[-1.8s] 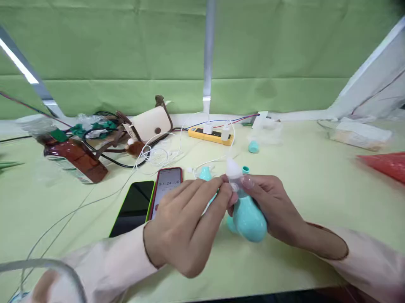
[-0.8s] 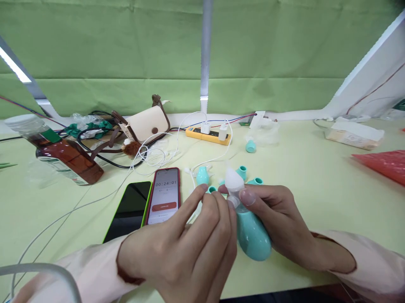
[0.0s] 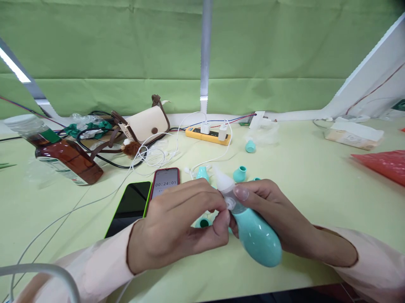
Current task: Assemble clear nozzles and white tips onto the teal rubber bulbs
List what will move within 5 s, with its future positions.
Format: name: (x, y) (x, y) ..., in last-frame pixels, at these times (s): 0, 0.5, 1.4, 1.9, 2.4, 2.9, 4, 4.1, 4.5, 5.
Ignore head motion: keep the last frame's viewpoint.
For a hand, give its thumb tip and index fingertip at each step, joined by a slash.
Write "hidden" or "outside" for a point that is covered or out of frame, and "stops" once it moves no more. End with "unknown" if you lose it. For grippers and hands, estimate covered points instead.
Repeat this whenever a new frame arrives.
teal rubber bulb: (259, 239) (251, 230) (246, 205) (254, 192) (247, 193) (250, 205) (259, 188) (255, 189) (244, 195) (248, 210)
clear plastic nozzle: (232, 200) (229, 195) (224, 181) (236, 163) (231, 179) (229, 206) (238, 185) (235, 186) (221, 200) (222, 206)
white silicone tip: (223, 181) (224, 178) (217, 167) (230, 149) (219, 170) hidden (188, 211) stops
left hand: (226, 209)/(237, 222) (234, 210)/(226, 213) (212, 186)/(217, 196) (207, 178)/(207, 178) (192, 156)/(199, 162) (244, 222)/(210, 206) (204, 177)/(212, 178) (208, 173)/(211, 178) (237, 208)/(218, 206) (239, 212)/(225, 225)
right hand: (232, 189)/(232, 220) (230, 186)/(231, 216) (222, 172)/(222, 191) (236, 153)/(224, 166) (228, 164)/(221, 180) (233, 196)/(222, 186) (246, 166)/(233, 167) (242, 167)/(231, 168) (231, 182)/(220, 181) (233, 189)/(228, 190)

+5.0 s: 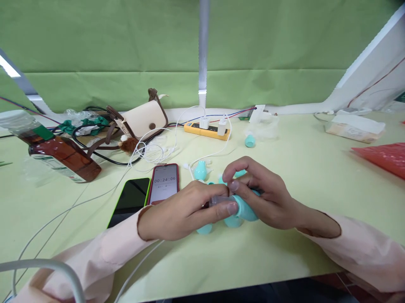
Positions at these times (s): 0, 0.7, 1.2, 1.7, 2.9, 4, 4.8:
teal rubber bulb: (247, 206) (249, 173) (250, 152) (243, 144) (226, 159) stops
clear plastic nozzle: (220, 202) (221, 193) (207, 165) (207, 170) hidden hidden hidden
teal rubber bulb: (250, 141) hidden hidden hidden (248, 138) (249, 141) (260, 143)
left hand: (238, 208)/(223, 221) (228, 202)/(222, 195) (206, 171)/(210, 154) (205, 170)/(209, 167) (209, 175)/(212, 171) (211, 179)/(210, 171) (228, 190)/(214, 161)
right hand: (232, 184)/(227, 185) (238, 168)/(233, 151) (243, 144)/(246, 133) (237, 142)/(241, 136) (243, 142)/(243, 142) (248, 139)/(247, 136) (272, 131)/(262, 128)

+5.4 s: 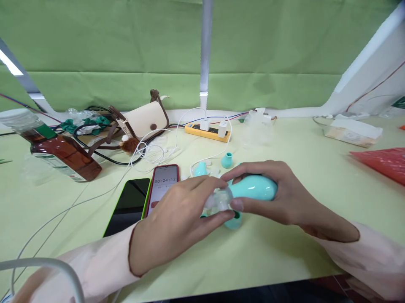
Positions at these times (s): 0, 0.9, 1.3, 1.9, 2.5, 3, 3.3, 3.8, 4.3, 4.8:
teal rubber bulb: (254, 188) (251, 198) (261, 140) (252, 161) stops
clear plastic nozzle: (221, 199) (226, 204) (212, 165) (223, 179) (253, 217) (257, 222) (251, 213) (253, 219) (249, 212) (247, 214)
white silicone tip: (208, 203) (206, 204) (194, 172) (207, 174) (241, 222) (240, 214) (249, 197) (253, 203) (251, 198) (245, 197)
left hand: (232, 215)/(229, 195) (233, 212)/(222, 224) (217, 176)/(221, 170) (219, 185)/(225, 172) (255, 238)/(249, 211) (249, 229)/(242, 209) (238, 211)/(239, 209) (247, 224)/(250, 228) (241, 215)/(244, 219) (238, 221)/(245, 228)
right hand: (230, 207)/(225, 190) (246, 212)/(240, 209) (252, 145)/(253, 136) (251, 163)/(252, 156) (258, 224)/(236, 209) (262, 228)/(248, 229) (248, 225)/(253, 219) (251, 231)/(261, 227) (245, 221)/(255, 221) (246, 225)/(259, 224)

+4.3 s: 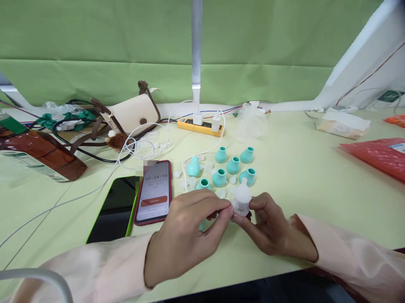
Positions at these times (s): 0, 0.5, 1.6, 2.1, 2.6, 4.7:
clear plastic nozzle: (241, 207) (239, 210) (244, 186) (236, 186) (235, 204) (242, 209)
white silicone tip: (243, 192) (236, 191) (231, 171) (228, 171) (216, 197) hidden
left hand: (232, 210)/(235, 215) (229, 217)/(236, 224) (214, 190)/(216, 196) (198, 175)/(200, 181) (232, 202)/(217, 215) unknown
right hand: (237, 216)/(247, 216) (237, 220)/(250, 220) (248, 180)/(250, 193) (240, 186)/(244, 192) (233, 211)/(234, 208) (243, 216)/(237, 211)

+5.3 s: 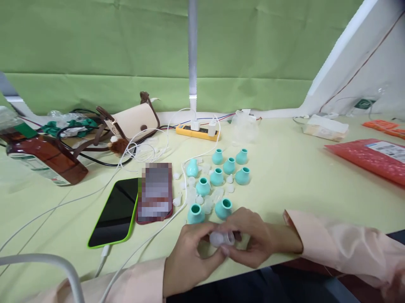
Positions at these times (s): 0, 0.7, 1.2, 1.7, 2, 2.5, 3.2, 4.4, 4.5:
clear plastic nozzle: (222, 238) (220, 240) (223, 243) (219, 238) (223, 244) (222, 246) (219, 232) stops
teal rubber bulb: (223, 209) (237, 201) (244, 198) (242, 193) stops
left hand: (229, 248)/(230, 239) (227, 248)/(226, 243) (225, 250)/(230, 240) (218, 245)/(230, 233) (225, 251)/(230, 241) (225, 252)/(229, 244) (222, 235)/(224, 227) stops
right hand: (228, 250)/(219, 237) (235, 204)/(244, 204) (243, 204)/(240, 189) (227, 217)/(218, 219) (228, 210)/(216, 208) (228, 199)/(226, 192) (229, 197)/(232, 198) (229, 229)/(227, 230) (229, 230)/(225, 230)

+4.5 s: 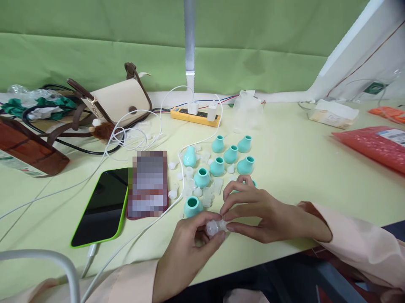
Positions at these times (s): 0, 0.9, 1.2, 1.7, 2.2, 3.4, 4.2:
clear plastic nozzle: (216, 226) (217, 224) (217, 223) (218, 225) (220, 228) (218, 238) (216, 237)
left hand: (225, 231)/(226, 224) (221, 232)/(221, 223) (222, 230)/(225, 222) (221, 234)/(222, 236) (215, 229)/(219, 237) (232, 249)/(229, 244) (227, 246)/(227, 248)
right hand: (230, 228)/(226, 227) (228, 236)/(219, 215) (227, 231)/(219, 219) (227, 236)/(218, 221) (230, 246)/(218, 223) (232, 255)/(231, 242) (225, 250)/(228, 246)

